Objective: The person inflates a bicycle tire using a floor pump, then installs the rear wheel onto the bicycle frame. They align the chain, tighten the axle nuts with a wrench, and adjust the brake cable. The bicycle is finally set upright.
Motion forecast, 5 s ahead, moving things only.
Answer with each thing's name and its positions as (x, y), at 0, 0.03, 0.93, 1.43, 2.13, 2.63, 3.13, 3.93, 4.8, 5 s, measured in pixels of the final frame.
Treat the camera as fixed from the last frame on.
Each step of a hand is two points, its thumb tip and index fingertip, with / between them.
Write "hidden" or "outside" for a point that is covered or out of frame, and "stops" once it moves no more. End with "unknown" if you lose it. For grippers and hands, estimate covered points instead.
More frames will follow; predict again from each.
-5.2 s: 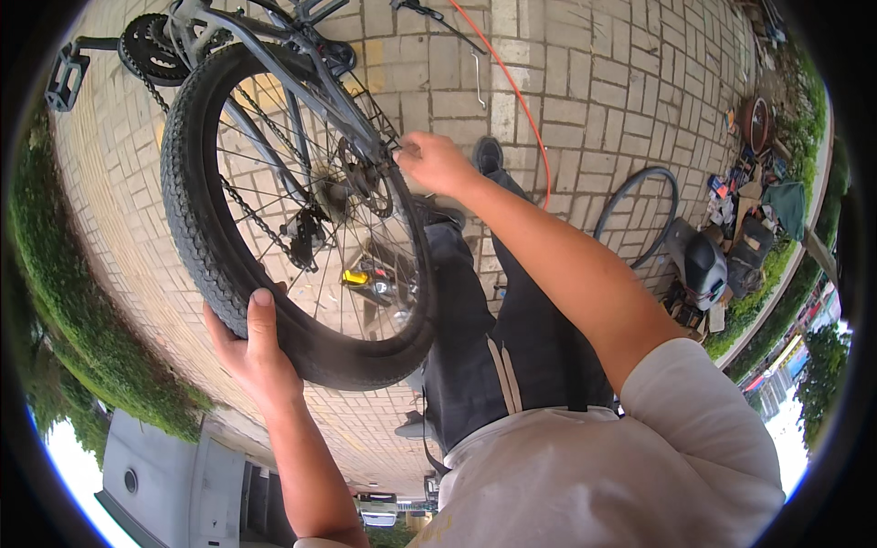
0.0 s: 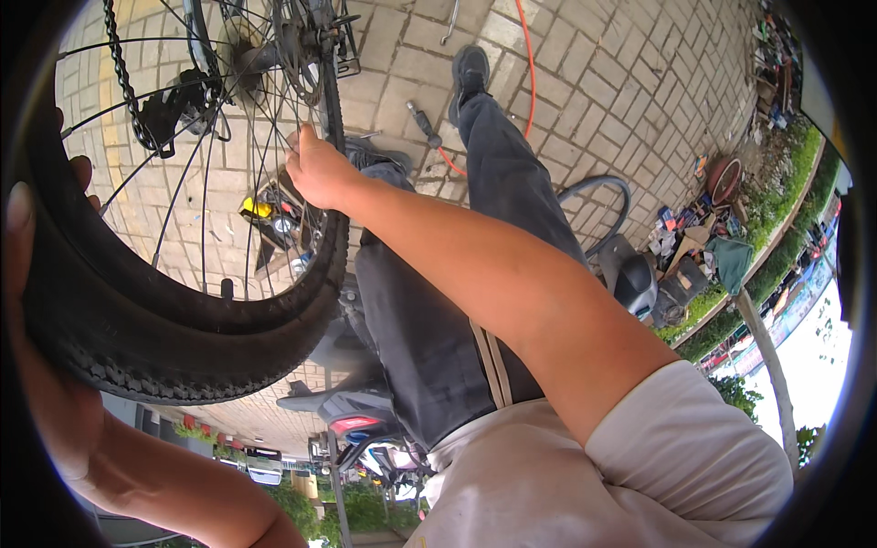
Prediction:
bicycle rear wheel with black knobby tire: (226, 116) (227, 117) (216, 130) (224, 129) (228, 112) (223, 110) (218, 112) (216, 125) (222, 108) (228, 90)
small metal axle nut: hidden hidden (314, 45) (315, 45) (322, 37) hidden hidden hidden hidden (423, 77)
right hand: (287, 158)/(300, 148) (288, 159)/(301, 149) (321, 48)/(324, 38) (323, 47)/(323, 42) (326, 44)/(324, 37) (300, 9)/outside (299, 15)/(304, 5) (300, 17)/(301, 9) (429, 32)/(436, 25) (419, 84)/(425, 81)

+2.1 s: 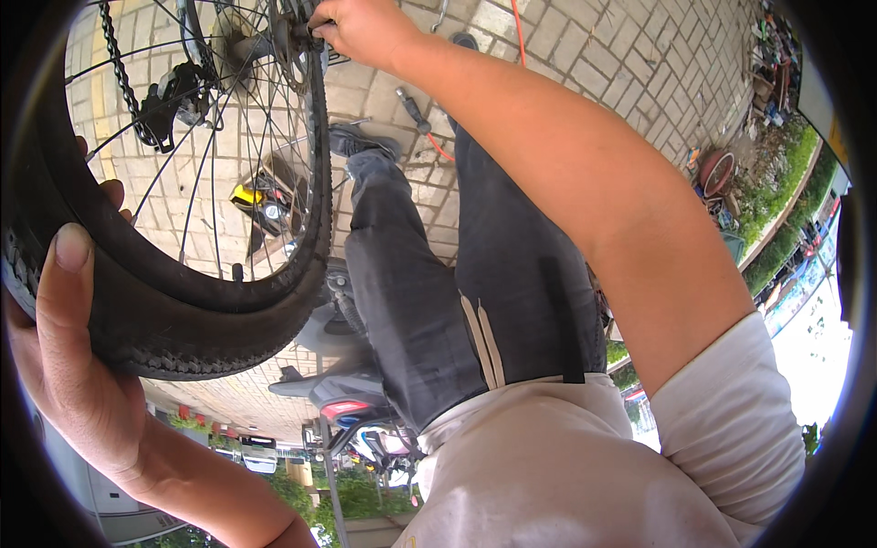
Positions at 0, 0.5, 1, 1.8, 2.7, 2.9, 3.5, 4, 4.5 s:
bicycle rear wheel with black knobby tire: (219, 103) (214, 100) (210, 103) (208, 116) (214, 99) (220, 81) (207, 103) (200, 111) (200, 111)
small metal axle nut: (311, 29) hidden hidden hidden hidden (411, 67) hidden hidden hidden
left hand: (68, 215)/(48, 149) (80, 236)/(51, 166) (65, 256)/(44, 169) (119, 279)/(59, 215) unknown
right hand: (315, 35)/(313, 28) (289, 2)/outside (289, 7)/outside (290, 10)/(291, 1) (416, 23)/(425, 15) (406, 73)/(413, 70) (465, 54)/(469, 52) outside outside

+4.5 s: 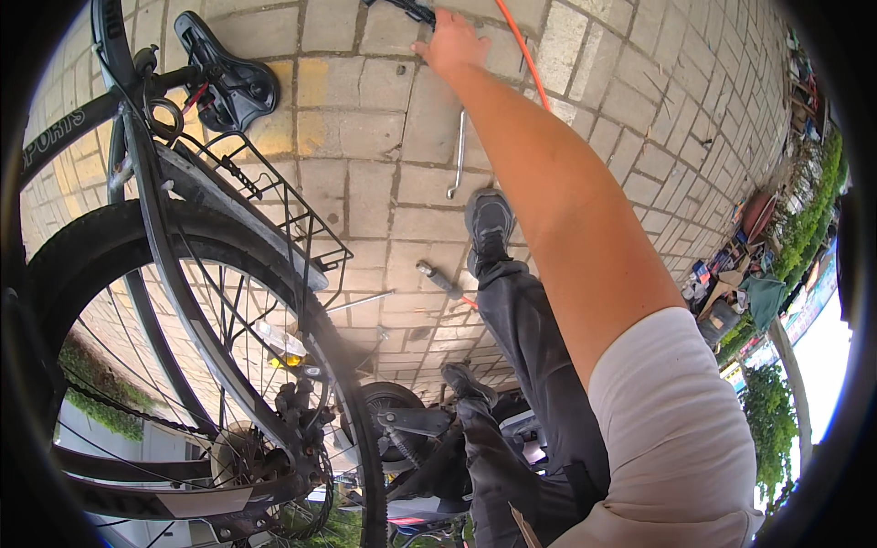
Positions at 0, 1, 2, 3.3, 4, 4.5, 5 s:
black kickstand with spring: (418, 14) hidden (379, 224) (432, 534) outside outside outside
right hand: (423, 41)/(445, 22) (367, 439)/(352, 417) (460, 121)/(463, 110) (448, 449)/(425, 427) (407, 491)/(379, 478) (417, 504)/(404, 489) (395, 511)/(387, 497)

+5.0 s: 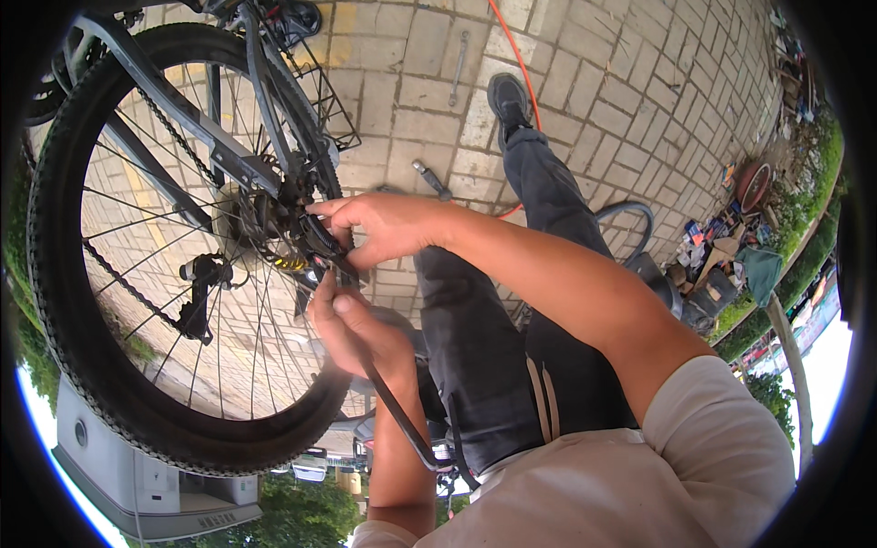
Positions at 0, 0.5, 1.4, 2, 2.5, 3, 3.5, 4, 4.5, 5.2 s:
black kickstand with spring: (359, 336) (358, 333) (373, 322) (372, 320) (368, 321) (369, 322) (369, 321) (360, 322) (370, 317) (369, 315)
left hand: (340, 296)/(325, 274) (337, 293)/(319, 270) (356, 276)/(336, 254) (353, 275)/(332, 254) (353, 275)/(331, 253) (354, 273)/(333, 252) (355, 273)/(332, 253) (360, 275)/(332, 257) (375, 275)/(327, 261) (483, 284)/(470, 273)
right hand: (352, 266)/(348, 252) (331, 200)/(329, 190) (308, 195)/(308, 192) (305, 184)/(315, 199) (308, 180)/(320, 200) (303, 157)/(311, 195) (301, 165)/(323, 207) (301, 190)/(319, 204) (316, 182)/(335, 207) (476, 165)/(490, 165)

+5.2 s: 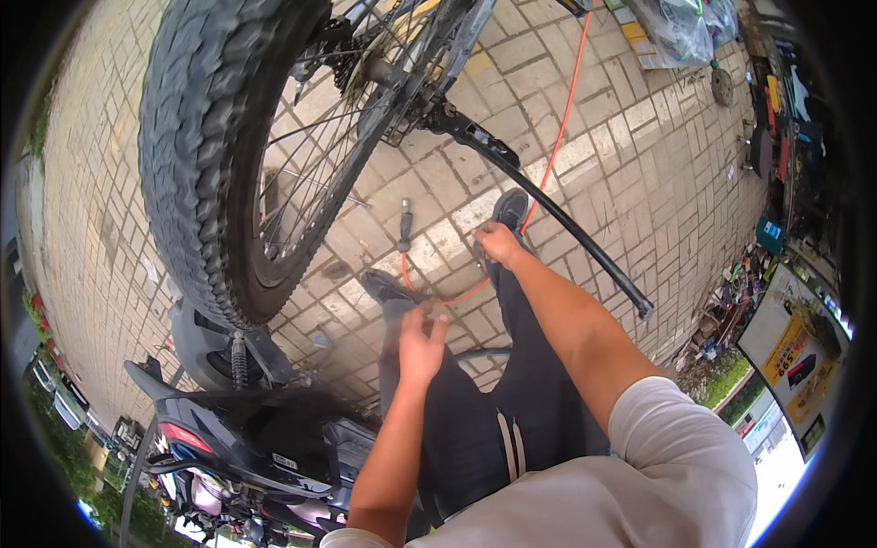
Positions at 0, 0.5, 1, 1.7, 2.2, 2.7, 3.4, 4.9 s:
bicycle rear wheel with black knobby tire: (308, 116) (308, 116) (308, 116) (308, 116) (308, 116) (443, 121) (461, 106) (464, 114)
silver offset ring wrench: (502, 161) (502, 161) (501, 172) (368, 387) (134, 445) (184, 114) (277, 79) (281, 72)
left hand: (440, 314)/(427, 301) (440, 314)/(431, 304) (437, 345)/(436, 325) (379, 349)/(381, 340) (209, 419)/(249, 375) (202, 134)/(218, 159) (321, 94)/(328, 105) (309, 102)/(322, 102)
right hand: (471, 229)/(476, 238) (491, 193)/(499, 179) (493, 164)/(499, 156) (463, 378)/(449, 355) (273, 427)/(269, 407) (342, 91)/(437, 62) (556, 138)/(539, 155) (344, 26)/(524, 132)

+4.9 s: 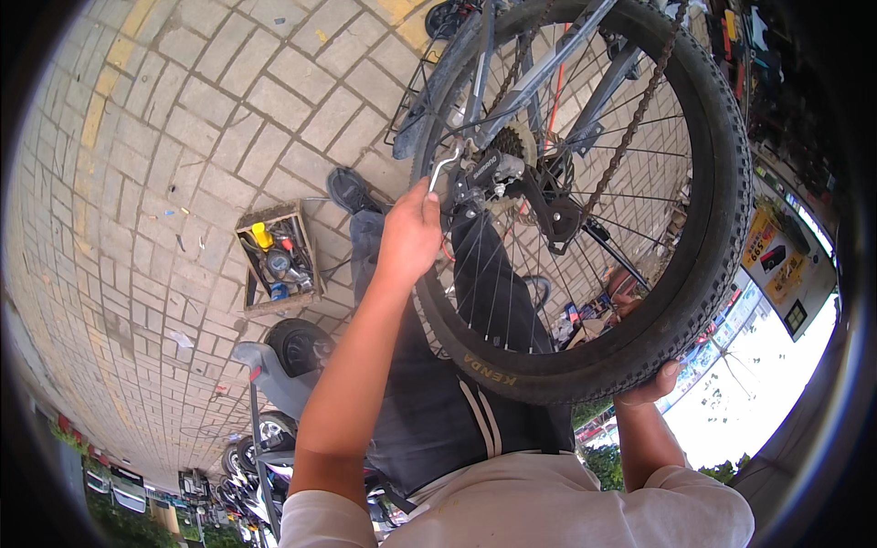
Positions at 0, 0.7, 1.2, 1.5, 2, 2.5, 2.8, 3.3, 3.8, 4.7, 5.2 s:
silver offset ring wrench: (430, 195) (413, 194) (408, 169) (414, 185) (428, 207) (420, 217) (406, 189) (395, 178) (432, 221) (429, 226) (398, 210)
left hand: (431, 196)/(425, 181) (414, 202)/(409, 172) (412, 180)/(410, 166) (413, 195)/(409, 182) (429, 223)/(421, 204) (423, 233)/(419, 228) (403, 202)/(398, 192) (400, 189)/(388, 192) (440, 230)/(424, 240) (430, 233)/(417, 234) (357, 182)/(372, 195)
right hand: (673, 365)/(649, 289) (674, 368)/(645, 297) (676, 369)/(647, 294) (675, 366)/(647, 292) (671, 367)/(648, 292) (657, 374)/(632, 298) (638, 363)/(620, 293) (656, 363)/(622, 294) (672, 364)/(639, 292) (684, 355)/(642, 291) (681, 348)/(644, 294)

